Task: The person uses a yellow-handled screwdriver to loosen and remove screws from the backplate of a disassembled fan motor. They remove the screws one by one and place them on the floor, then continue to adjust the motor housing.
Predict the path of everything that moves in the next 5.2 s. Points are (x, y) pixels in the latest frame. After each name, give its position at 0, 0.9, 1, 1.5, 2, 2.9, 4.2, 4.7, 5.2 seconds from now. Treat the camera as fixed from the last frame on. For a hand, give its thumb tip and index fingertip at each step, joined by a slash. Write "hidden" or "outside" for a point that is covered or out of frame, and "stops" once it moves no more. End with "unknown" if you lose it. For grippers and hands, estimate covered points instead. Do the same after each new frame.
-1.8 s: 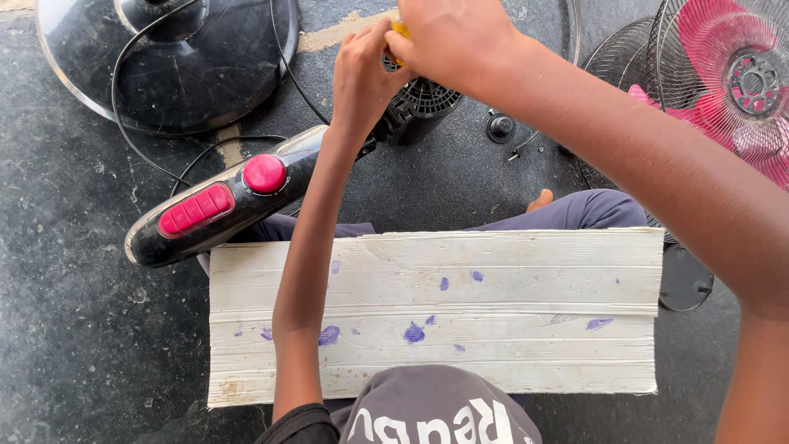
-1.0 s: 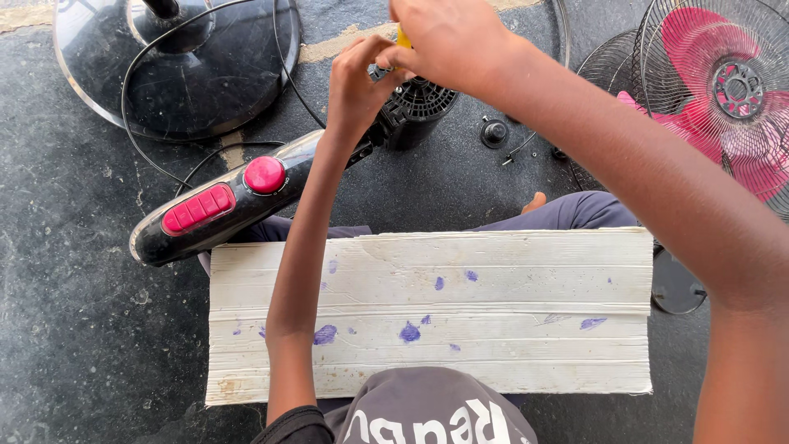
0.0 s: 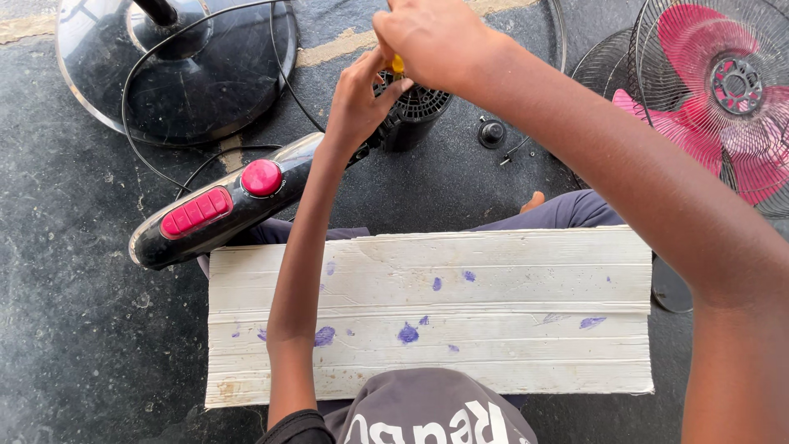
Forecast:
yellow-handled screwdriver: (397, 63) (396, 67) (396, 68) (396, 70) (392, 74) (465, 36) (529, 88) (577, 83) (605, 80)
small silver screw: hidden hidden hidden hidden hidden hidden hidden (381, 112) (442, 114)
left hand: (406, 80)/(403, 53) (399, 85)/(398, 62) (397, 84)/(397, 63) (401, 93)/(397, 76) (399, 90)/(389, 77) (390, 89)/(388, 87) (394, 101)/(379, 94) (416, 99)/(411, 103) (493, 123)/(485, 120)
right hand: (394, 65)/(396, 43) (391, 76)/(374, 50) (393, 76)/(376, 44) (399, 66)/(384, 23) (402, 62)/(393, 34) (479, 44)/(484, 31) (530, 96)/(536, 80) (588, 84)/(597, 80) (621, 87)/(612, 89)

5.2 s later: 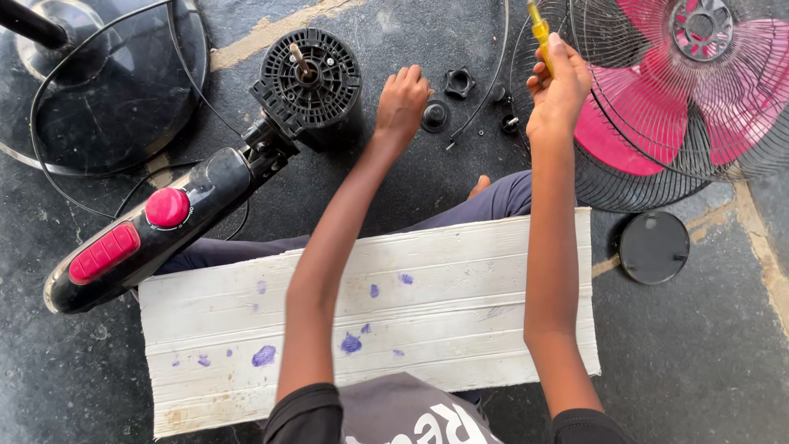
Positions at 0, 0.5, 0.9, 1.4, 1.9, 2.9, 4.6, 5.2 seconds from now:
yellow-handled screwdriver: (541, 32) (499, 41) outside outside outside (296, 7) outside (297, 6)
small silver screw: (348, 94) (407, 82) stops
left hand: (433, 94)/(424, 91) (426, 153)/(418, 149) (313, 12)/outside (320, 14)/outside (306, 13)/outside (309, 10)/outside (319, 6)/outside (320, 14)/outside
right hand: (559, 38)/(552, 41) (508, 36)/(516, 27) outside outside outside outside unknown

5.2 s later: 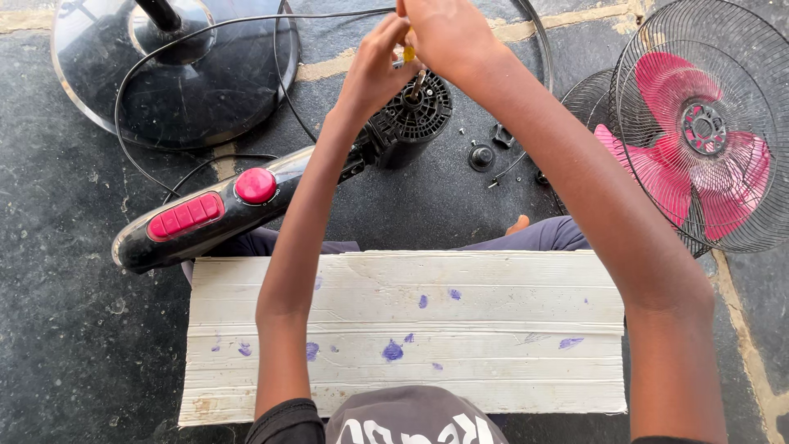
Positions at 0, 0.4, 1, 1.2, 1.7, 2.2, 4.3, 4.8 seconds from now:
yellow-handled screwdriver: (408, 52) (402, 38) (403, 50) (408, 52) (412, 53) (412, 36) hidden (692, 83)
small silver screw: hidden hidden hidden hidden hidden hidden (373, 42) (446, 101)
left hand: (423, 62)/(419, 30) (420, 67)/(401, 43) (409, 58)/(406, 41) (409, 64)/(410, 43) (417, 63)/(406, 41) (406, 61)/(411, 45) (390, 43)/(396, 43) (490, 127)/(495, 124)
right hand: (409, 30)/(410, 9) (393, 29)/(412, 12) (400, 35)/(403, 18) (412, 48)/(400, 13) (409, 37)/(417, 23) (394, 44)/(406, 8) unknown

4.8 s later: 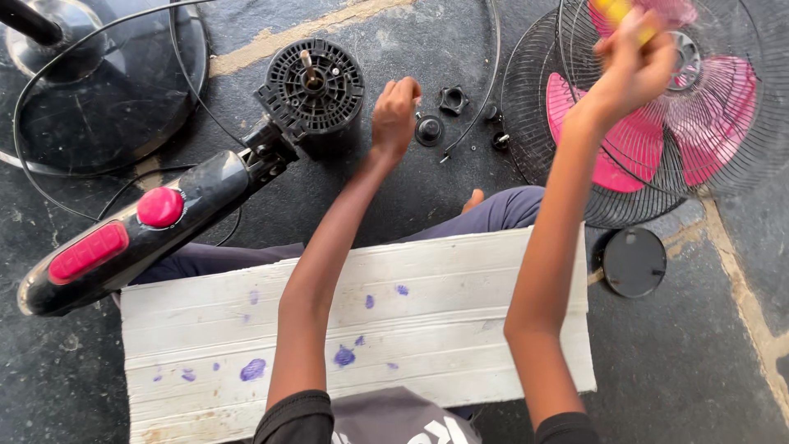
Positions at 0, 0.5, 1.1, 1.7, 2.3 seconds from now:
yellow-handled screwdriver: (620, 12) (561, 34) (478, 44) (346, 6) (330, 16)
small silver screw: (347, 79) (417, 102) (392, 109) stops
left hand: (415, 96)/(418, 93) (414, 98)/(415, 97) (349, 105)/(355, 95) (350, 24)/outside (333, 28)/(326, 1)
right hand: (639, 16)/(647, 16) (589, 38)/(590, 37) (502, 37)/(512, 22) (344, 5)/outside (327, 14)/outside

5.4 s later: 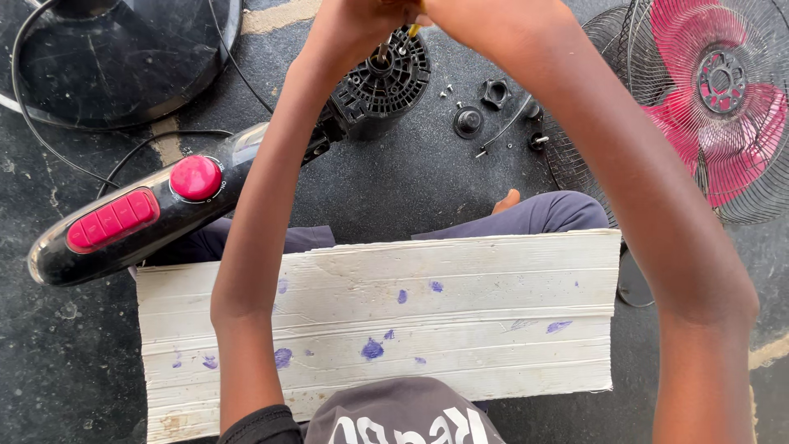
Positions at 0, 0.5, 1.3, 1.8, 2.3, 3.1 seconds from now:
yellow-handled screwdriver: (415, 27) (431, 23) hidden hidden hidden outside
left hand: (421, 14)/(418, 4) (433, 28)/(424, 20) (428, 29)/(428, 9) (434, 28)/outside (438, 29)/outside (442, 26)/outside
right hand: (414, 16)/(426, 11) (441, 8)/(462, 31) (424, 36)/(426, 20) (433, 8)/outside outside outside

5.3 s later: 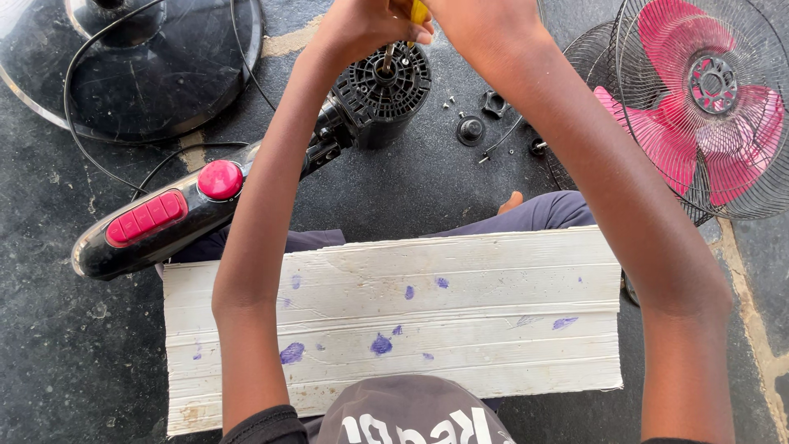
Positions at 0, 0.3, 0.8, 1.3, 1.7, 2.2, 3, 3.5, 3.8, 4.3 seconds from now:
yellow-handled screwdriver: (419, 12) (414, 13) (418, 12) (516, 31) (584, 44) (559, 56) (549, 53) (544, 56) (539, 59) (550, 57)
small silver screw: (404, 62) (404, 62) (404, 62) (404, 62) hidden hidden hidden hidden hidden outside
left hand: (430, 35)/(425, 15) (428, 47)/(423, 12) (422, 35)/(420, 11) (417, 40)/(407, 33) (412, 56)/(405, 45) (414, 32)/(418, 34) (403, 38)/(407, 55) (396, 47)/(399, 42) (404, 63)/(400, 38) outside/(437, 5)

